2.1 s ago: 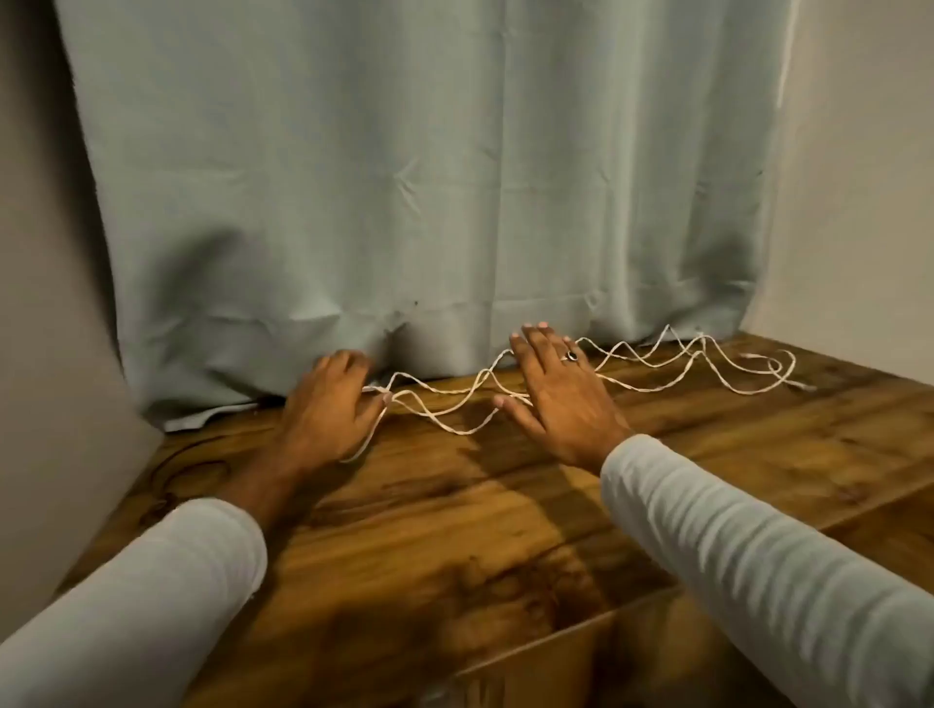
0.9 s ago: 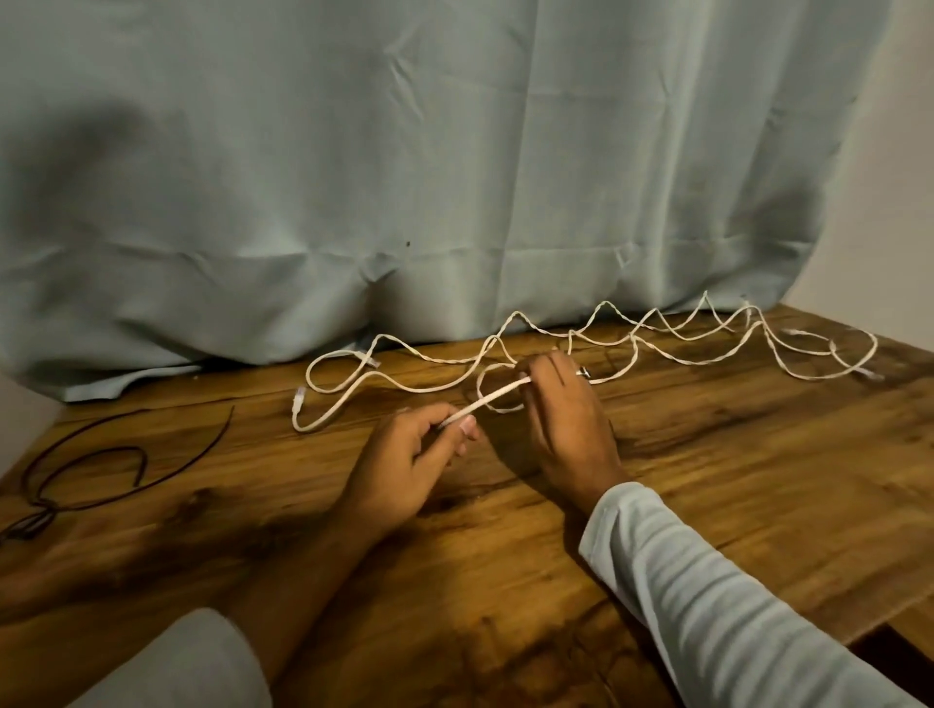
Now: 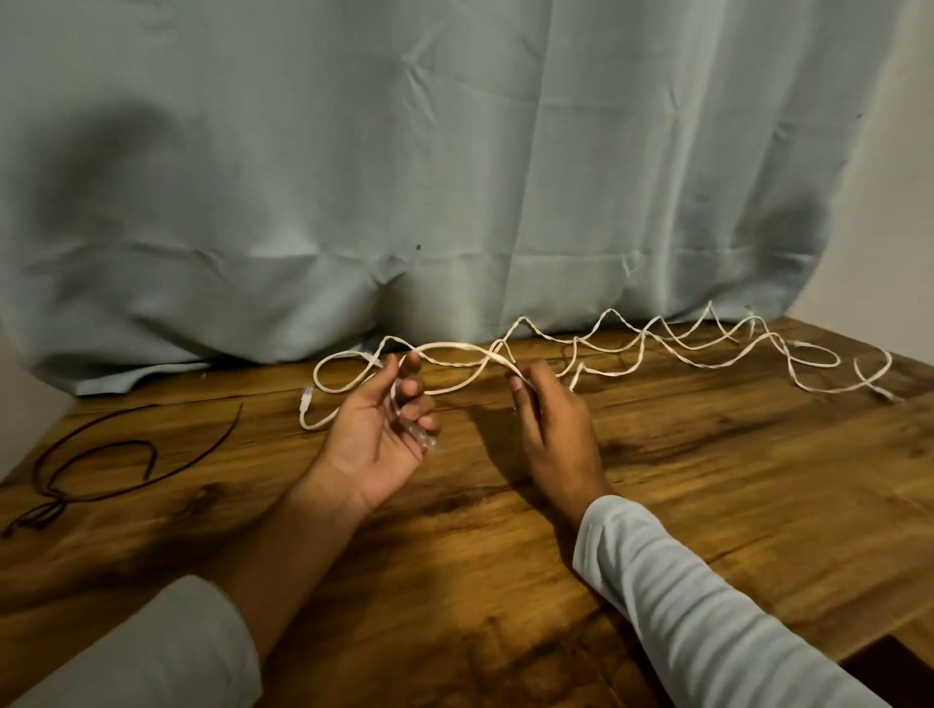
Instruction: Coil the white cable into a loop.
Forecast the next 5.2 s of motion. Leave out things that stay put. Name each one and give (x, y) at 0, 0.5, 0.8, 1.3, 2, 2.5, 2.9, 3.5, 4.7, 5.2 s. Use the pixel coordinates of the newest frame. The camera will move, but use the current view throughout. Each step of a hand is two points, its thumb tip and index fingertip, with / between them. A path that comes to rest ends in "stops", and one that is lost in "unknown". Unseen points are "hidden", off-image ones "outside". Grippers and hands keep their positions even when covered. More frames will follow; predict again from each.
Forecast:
white network cable: (581, 371) (596, 417) (578, 407) (556, 418) (545, 421) (460, 416) (468, 410) (473, 388) (424, 421) (460, 413)
left hand: (401, 356)/(420, 360) (388, 293)/(412, 286) (385, 299)/(419, 286) (390, 339)/(426, 352) (411, 375)/(437, 395) (459, 389)/(454, 442) (453, 395)/(463, 428) (441, 381)/(450, 398) (420, 382)/(444, 394) (457, 394)/(469, 424)
right hand: (517, 380)/(511, 382) (522, 381)/(517, 355) (483, 405)/(487, 411) (447, 444)/(445, 430) (436, 450)/(443, 441) (486, 401)/(485, 395) (481, 403)/(466, 415) (500, 394)/(490, 397) (440, 422)/(430, 407) (481, 388)/(485, 400)

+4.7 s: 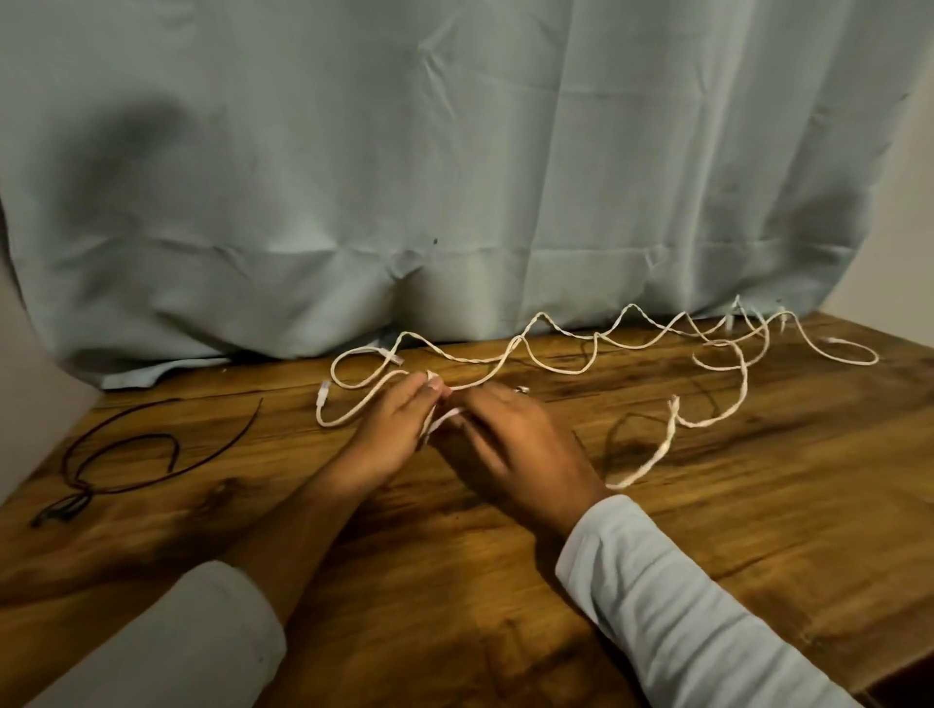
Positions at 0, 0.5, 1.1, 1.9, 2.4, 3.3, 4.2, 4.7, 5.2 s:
white network cable: (441, 419) (477, 411) (418, 410) (457, 427) (473, 406) (431, 406) (469, 418) (454, 392) (420, 404)
left hand: (436, 379)/(461, 391) (474, 392)/(487, 422) (397, 353)/(421, 362) (461, 397)/(483, 417) (464, 387)/(488, 421) (429, 359)/(440, 360) (473, 393)/(500, 428) (423, 358)/(437, 377) (404, 352)/(427, 361)
right hand: (457, 419)/(447, 404) (499, 386)/(503, 397) (457, 447)/(465, 445) (459, 427)/(467, 408) (501, 391)/(494, 397) (456, 463)/(465, 462) (502, 390)/(492, 377) (470, 438)/(488, 357) (459, 459)/(464, 450)

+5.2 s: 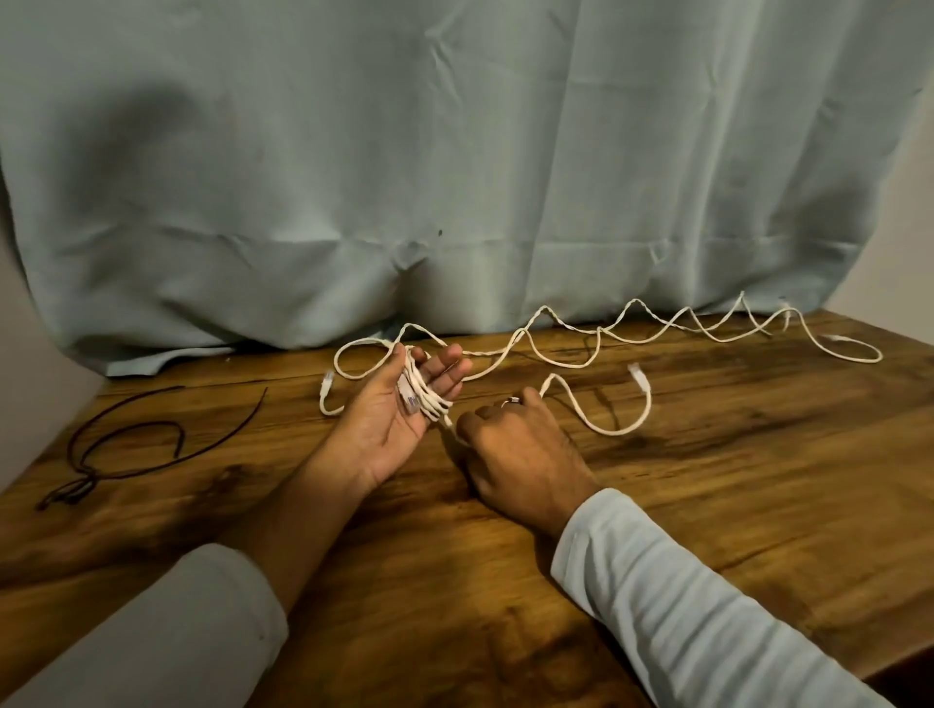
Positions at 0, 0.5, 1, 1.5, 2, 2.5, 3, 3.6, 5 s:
white network cable: (423, 394) (448, 393) (465, 416) (465, 419) (465, 386) (443, 397) (475, 388) (429, 402) (468, 421)
left hand: (407, 342)/(430, 352) (456, 377)/(470, 401) (475, 387)/(491, 424) (472, 391)/(485, 425) (438, 353)/(450, 369) (433, 349)/(446, 353) (455, 357)/(472, 367) (435, 361)/(449, 374) (469, 382)/(473, 418)
right hand: (461, 450)/(466, 441) (470, 424)/(473, 410) (504, 386)/(504, 374) (502, 381)/(509, 375) (508, 426)/(507, 373) (480, 447)/(486, 432) (517, 434)/(515, 404) (454, 427)/(441, 419) (479, 410)/(477, 405)

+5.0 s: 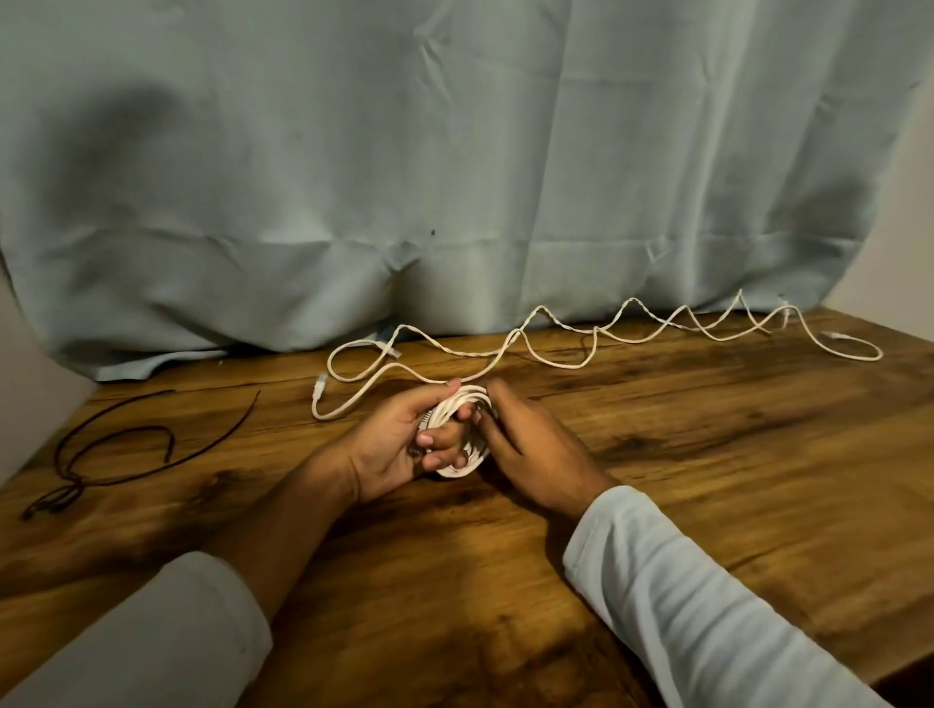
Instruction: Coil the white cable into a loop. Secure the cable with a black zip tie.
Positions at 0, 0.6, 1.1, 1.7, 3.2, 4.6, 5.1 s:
white network cable: (461, 423) (467, 425) (470, 425) (467, 429) (470, 435) (129, 371) (157, 375)
black zip tie: (172, 466) (172, 466) (172, 466) (172, 466) (172, 466) (180, 461) (251, 438)
black zip tie: (114, 434) (114, 434) (114, 434) (114, 434) (114, 434) hidden (172, 519)
left hand: (461, 383)/(465, 420) (467, 405)/(473, 411) (470, 407)/(477, 410) (469, 411)/(471, 425) (469, 420)/(473, 439) (131, 360)/(156, 367) (149, 365)/(182, 364)
right hand: (472, 412)/(470, 407) (481, 407)/(486, 409) (484, 411)/(489, 406) (481, 412)/(488, 415) (485, 417)/(497, 414) (187, 459)/(193, 426) (253, 457)/(264, 460)

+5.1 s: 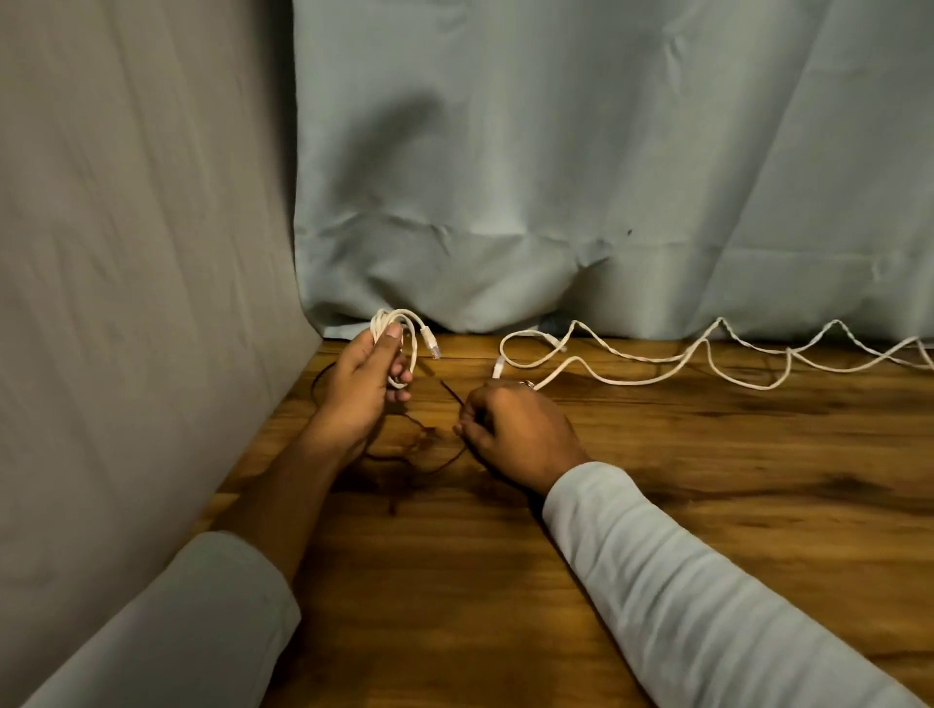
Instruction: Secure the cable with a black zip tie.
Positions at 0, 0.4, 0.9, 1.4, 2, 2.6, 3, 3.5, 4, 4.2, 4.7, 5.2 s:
white network cable: (398, 336) (453, 365) (547, 421) (562, 408) (602, 366) (657, 379) (673, 381) (671, 378) (627, 375) (598, 368) (593, 368) (627, 384)
black zip tie: (458, 401) (528, 435) (605, 430) (683, 412) (672, 422) (696, 443) (700, 455) (700, 453) (676, 398) (661, 381) (669, 372) (667, 418)
black zip tie: (382, 457) (541, 567) (672, 533) stops
left hand: (396, 326)/(415, 329) (450, 353)/(462, 372) (545, 402)/(557, 424) (555, 388)/(561, 413) (602, 353)/(613, 371) (664, 383)/(663, 411) (675, 378)/(665, 389) (673, 379)/(666, 360) (618, 361)/(619, 353) (588, 349)/(586, 346) (583, 349)/(586, 350) (622, 370)/(623, 359)
right hand: (460, 417)/(466, 423) (540, 425)/(533, 418) (592, 420)/(582, 396) (693, 419)/(672, 413) (676, 413)/(667, 428) (661, 402)/(657, 406) (664, 399)/(655, 397) (660, 395)/(653, 388) (687, 393)/(695, 392) (727, 374)/(723, 371) (754, 360)/(749, 338) (732, 369)/(720, 353)

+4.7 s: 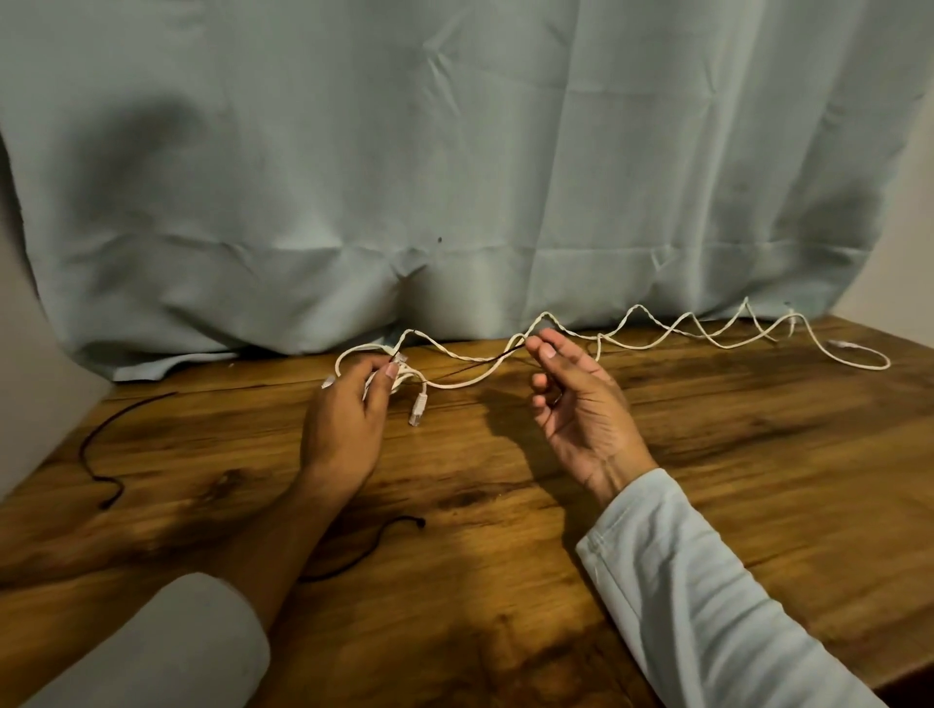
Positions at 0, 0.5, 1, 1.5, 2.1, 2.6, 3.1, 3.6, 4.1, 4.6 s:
white network cable: (404, 378) (434, 391) (458, 401) (460, 402) (463, 404) (470, 415) (478, 423) (481, 420) (472, 424) (476, 432)
black zip tie: (467, 374) (469, 418) (473, 444) (480, 441) (487, 448) (497, 456) (491, 417) (498, 411) (495, 406) (491, 403)
left hand: (388, 361)/(398, 360) (424, 378)/(431, 365) (450, 389)/(459, 371) (449, 389)/(458, 372) (454, 393)/(463, 375) (467, 404)/(477, 392) (476, 412)/(486, 399) (471, 405)/(493, 377) (459, 398)/(483, 385) (456, 393)/(485, 388)
right hand: (534, 353)/(531, 333) (518, 364)/(512, 350) (500, 377)/(497, 360) (498, 379)/(495, 359) (492, 384)/(491, 364) (483, 392)/(486, 377) (494, 385)/(501, 380) (504, 379)/(512, 377) (529, 357)/(536, 353) (499, 380)/(498, 368)

